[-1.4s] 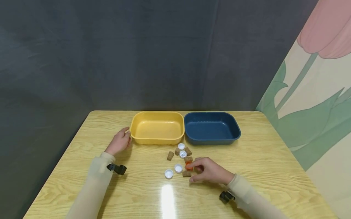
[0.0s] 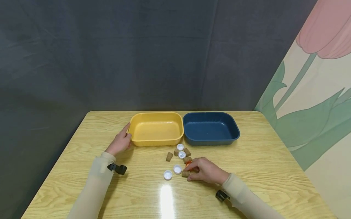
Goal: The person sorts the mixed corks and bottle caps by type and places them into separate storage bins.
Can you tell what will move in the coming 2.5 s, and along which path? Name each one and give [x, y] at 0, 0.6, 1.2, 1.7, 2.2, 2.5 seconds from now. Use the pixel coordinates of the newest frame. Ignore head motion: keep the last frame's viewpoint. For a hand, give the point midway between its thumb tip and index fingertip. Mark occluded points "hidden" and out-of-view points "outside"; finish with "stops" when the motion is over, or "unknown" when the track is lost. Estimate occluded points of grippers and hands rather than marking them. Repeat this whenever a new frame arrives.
brown cork: [185, 174] [188, 167] [198, 139] [199, 124] [196, 120] [196, 121]
right hand: [189, 177] [191, 169] [201, 141] [202, 127] [200, 122] [200, 123]

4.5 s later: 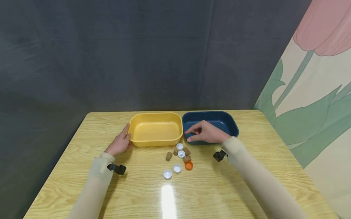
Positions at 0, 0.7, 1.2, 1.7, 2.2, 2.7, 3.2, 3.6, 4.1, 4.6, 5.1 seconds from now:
orange bottle cap: [189, 165] [189, 165] [189, 165] [189, 165] [188, 166] [187, 166] [185, 161] [181, 151] [174, 135] [167, 124] [165, 123]
right hand: [190, 138] [190, 167] [191, 166] [191, 168] [191, 169] [190, 167] [187, 163] [184, 153] [176, 136] [169, 126] [167, 124]

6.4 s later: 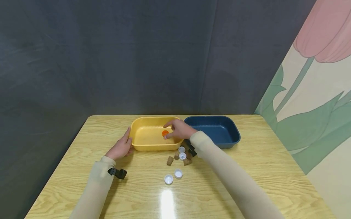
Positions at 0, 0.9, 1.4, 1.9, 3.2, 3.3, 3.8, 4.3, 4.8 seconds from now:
white bottle cap: [178, 174] [178, 174] [178, 174] [178, 174] [178, 171] [178, 170] [177, 163] [175, 152] [172, 140]
right hand: [167, 133] [181, 168] [182, 174] [182, 176] [181, 174] [181, 173] [180, 165] [177, 154] [175, 142]

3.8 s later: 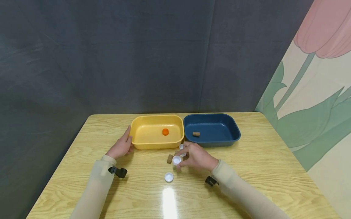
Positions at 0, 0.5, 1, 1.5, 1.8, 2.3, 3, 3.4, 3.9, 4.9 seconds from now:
white bottle cap: [177, 161] [175, 150] [172, 138] [170, 127] [169, 124] [169, 124] [167, 126] [168, 130] [178, 134] [178, 134]
right hand: [180, 163] [177, 152] [175, 140] [172, 129] [172, 126] [172, 125] [170, 127] [171, 128] [171, 129] [177, 156]

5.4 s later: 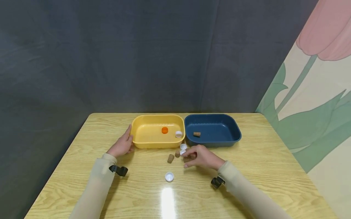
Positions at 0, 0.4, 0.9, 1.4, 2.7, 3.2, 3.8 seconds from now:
brown cork: [188, 159] [188, 159] [191, 162] [192, 163] [208, 129] [211, 120] [204, 119]
right hand: [186, 162] [190, 163] [192, 164] [193, 164] [210, 132] [212, 123] [206, 121]

